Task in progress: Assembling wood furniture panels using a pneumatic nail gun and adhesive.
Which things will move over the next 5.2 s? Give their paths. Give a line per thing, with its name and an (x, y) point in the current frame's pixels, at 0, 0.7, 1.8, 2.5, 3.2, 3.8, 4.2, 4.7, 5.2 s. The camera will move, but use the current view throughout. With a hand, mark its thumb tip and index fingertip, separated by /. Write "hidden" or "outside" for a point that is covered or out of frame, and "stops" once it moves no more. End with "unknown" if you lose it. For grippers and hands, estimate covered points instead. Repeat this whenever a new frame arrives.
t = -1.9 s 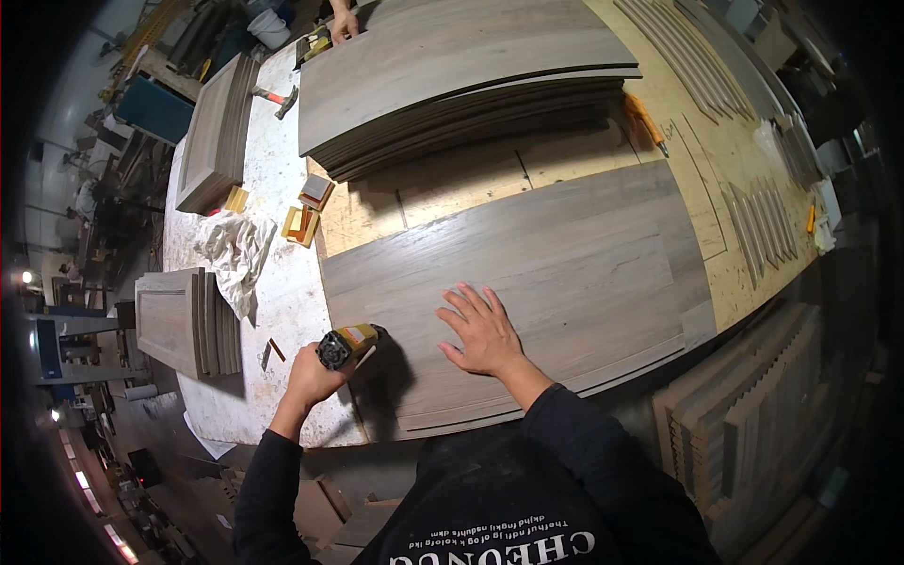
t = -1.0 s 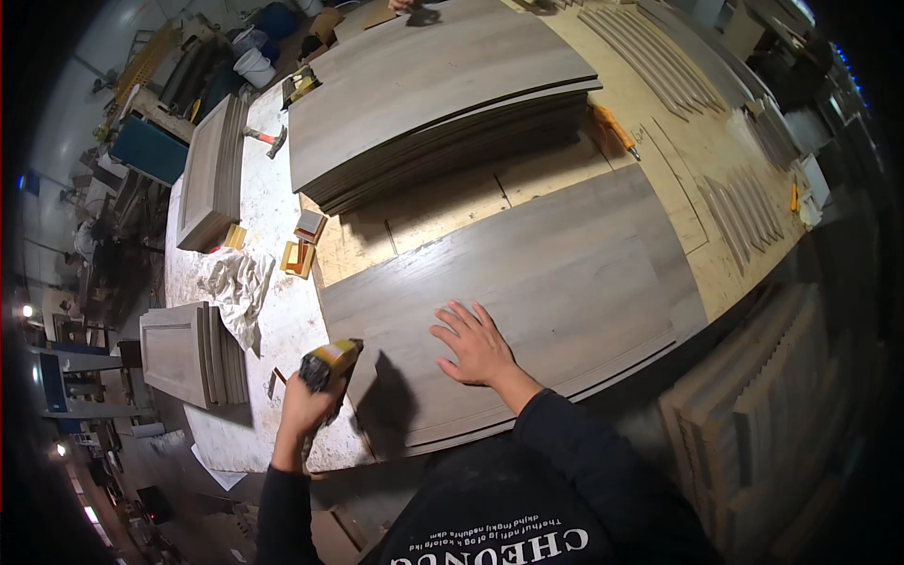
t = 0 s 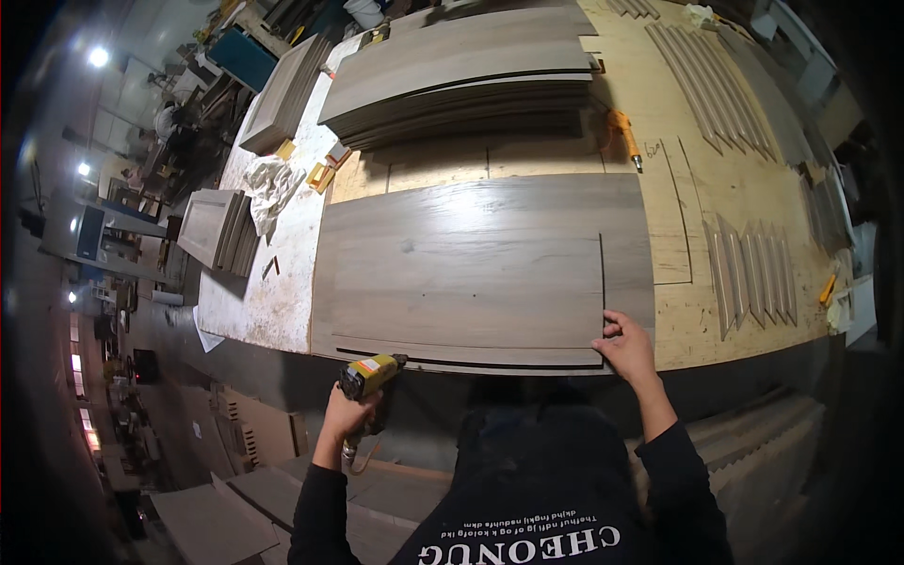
yellow pneumatic nail gun: (367, 377) (369, 368) (435, 381) (530, 377) (548, 343) (553, 292) (550, 268) (546, 239) (555, 232)
left hand: (380, 393)/(375, 391) (378, 383)/(373, 380) (439, 401)/(431, 382) (528, 399)/(521, 375) (548, 365)/(535, 342) (558, 319)/(547, 303) unknown
right hand: (595, 345)/(608, 315) (594, 353)/(605, 317) (586, 355)/(596, 320) (583, 358)/(589, 335) (581, 357)/(588, 333) (581, 341)/(590, 323) (580, 314)/(587, 309) stops

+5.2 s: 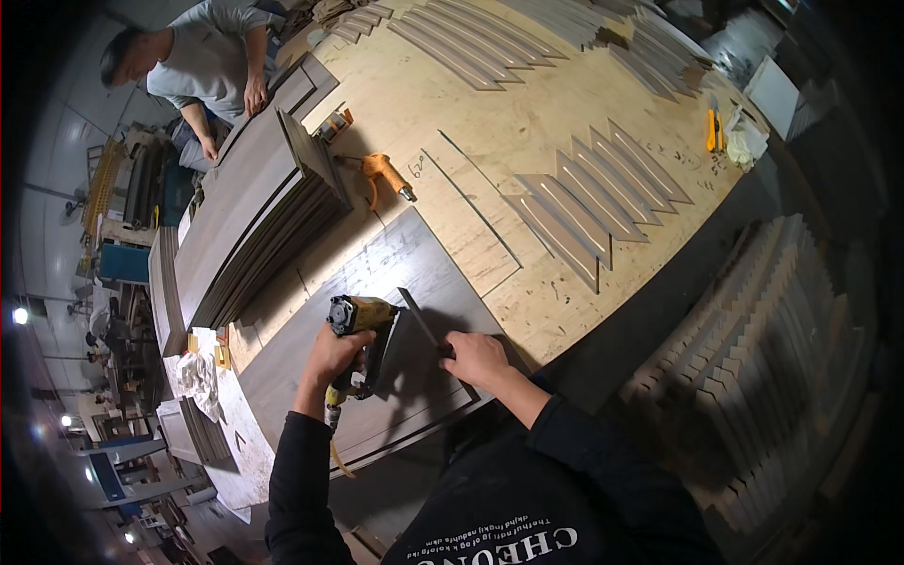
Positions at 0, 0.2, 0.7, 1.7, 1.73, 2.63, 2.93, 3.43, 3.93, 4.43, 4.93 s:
yellow pneumatic nail gun: (362, 321) (361, 321) (360, 321) (335, 321) (328, 325) (314, 347) (268, 384) (284, 381) (243, 409) (245, 401) (260, 395)
left hand: (374, 336)/(370, 330) (374, 335)/(370, 331) (373, 335)/(368, 333) (344, 337)/(342, 334) (338, 340)/(337, 337) (319, 365)/(319, 359) (279, 398)/(277, 392) (291, 393)/(290, 398) (254, 418)/(254, 416) (237, 469)/(206, 442) (275, 449)/(253, 436)
right hand: (444, 363)/(451, 345) (444, 364)/(450, 344) (443, 363)/(449, 344) (443, 362)/(447, 345) (443, 361)/(447, 345) (458, 360)/(465, 343) (468, 356)/(475, 338) (481, 349)/(485, 332) (486, 350)/(488, 330) (263, 452)/(265, 436) (294, 421)/(293, 425)

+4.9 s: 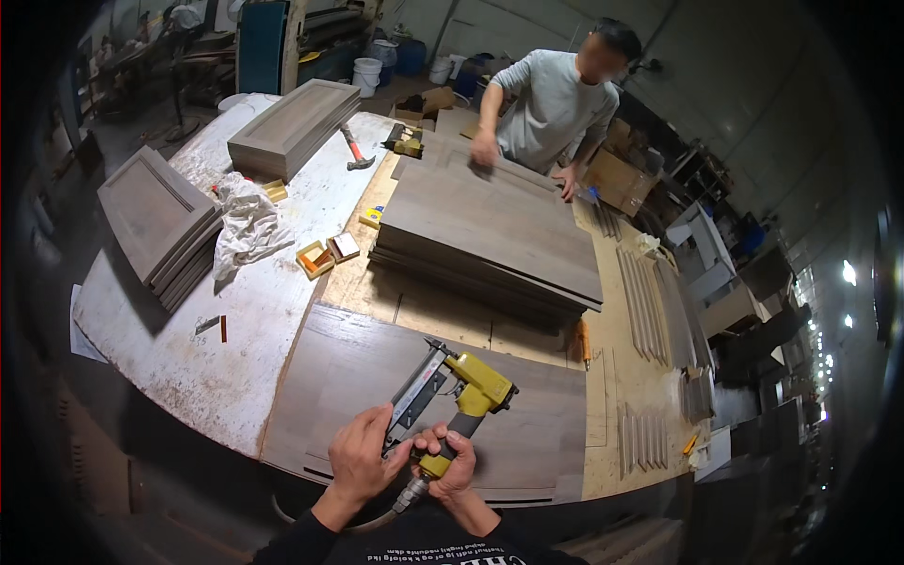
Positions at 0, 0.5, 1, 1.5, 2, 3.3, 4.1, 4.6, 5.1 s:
yellow pneumatic nail gun: (463, 390) (475, 390) (455, 400) (469, 418) (478, 417) (476, 435) (475, 433) (472, 415) (391, 418)
strip of brad nails: hidden hidden hidden (318, 270) (337, 252) (443, 421) hidden hidden hidden
left hand: (406, 442)/(389, 409) (404, 466)/(392, 432) (349, 496)/(331, 442) (318, 268)/(315, 271) (335, 253)/(335, 259) (431, 431)/(424, 430) (432, 476)/(412, 388) (228, 427)/(281, 406) (335, 465)/(307, 427)
right hand: (453, 433)/(440, 435) (469, 432)/(460, 434) (471, 421)/(453, 423) (485, 438)/(463, 437) (485, 434)/(473, 436) (470, 459)/(457, 465) (466, 460)/(453, 464) (469, 437)/(461, 443) (380, 446)/(363, 450)

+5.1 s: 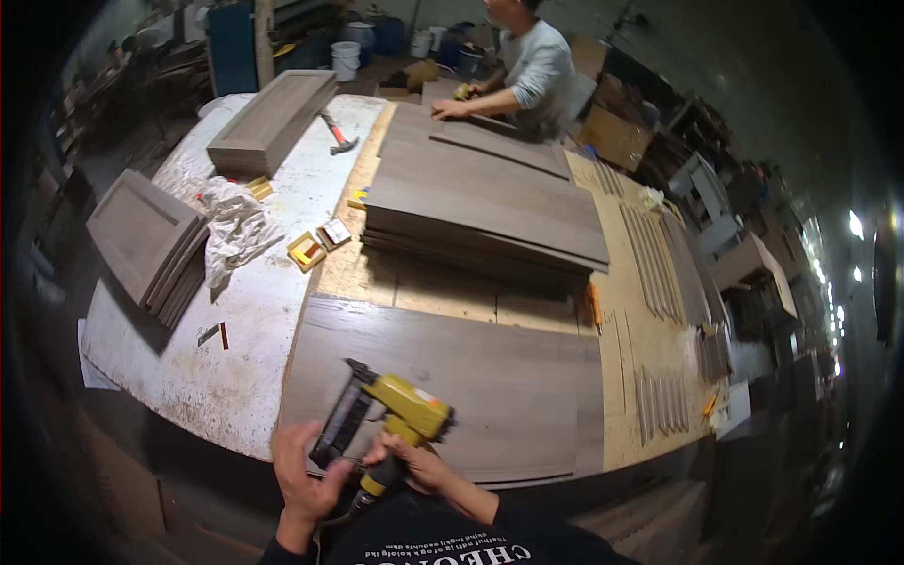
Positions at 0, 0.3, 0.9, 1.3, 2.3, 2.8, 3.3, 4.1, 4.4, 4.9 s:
yellow pneumatic nail gun: (398, 407) (266, 416) (329, 386) (381, 374) (366, 382) (367, 381) (368, 381) (373, 381) (372, 380) (350, 391)
left hand: (345, 463)/(312, 428) (297, 476)/(283, 447) (327, 406)/(322, 389) (376, 388)/(372, 366) (370, 404)/(361, 381) (373, 404)/(356, 385) (373, 405)/(356, 385) (373, 402)/(366, 382) (372, 402)/(366, 381) (342, 417)/(338, 389)
right hand: (390, 437)/(374, 443) (335, 483)/(326, 431) (469, 354)/(480, 336) (457, 351)/(469, 335) (456, 352)/(466, 342) unknown

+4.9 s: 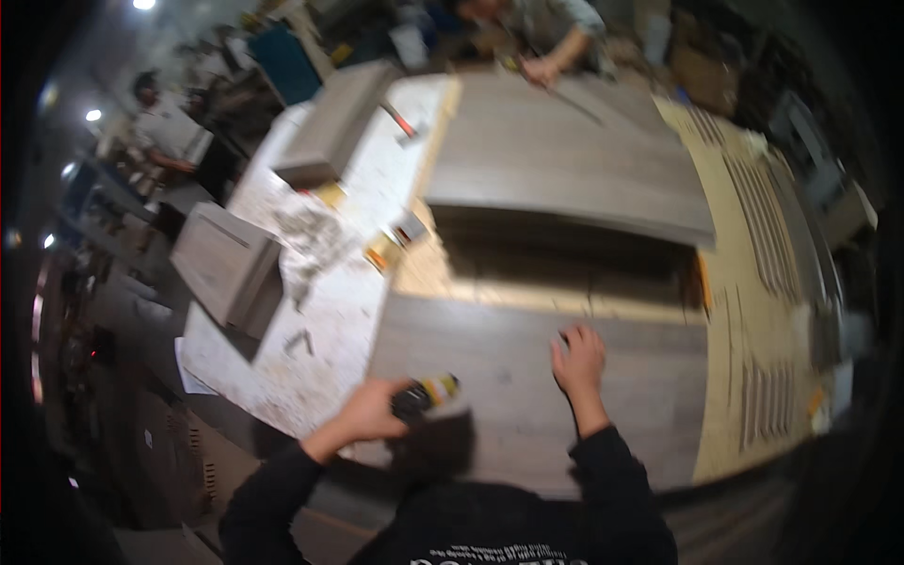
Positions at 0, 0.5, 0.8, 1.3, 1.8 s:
yellow pneumatic nail gun: (425, 397) (405, 386) (456, 380) (492, 373) (482, 373)
left hand: (413, 424)/(415, 394) (403, 409)/(402, 385) (449, 405)/(452, 379) (483, 389)/(485, 365) (476, 391)/(478, 370)

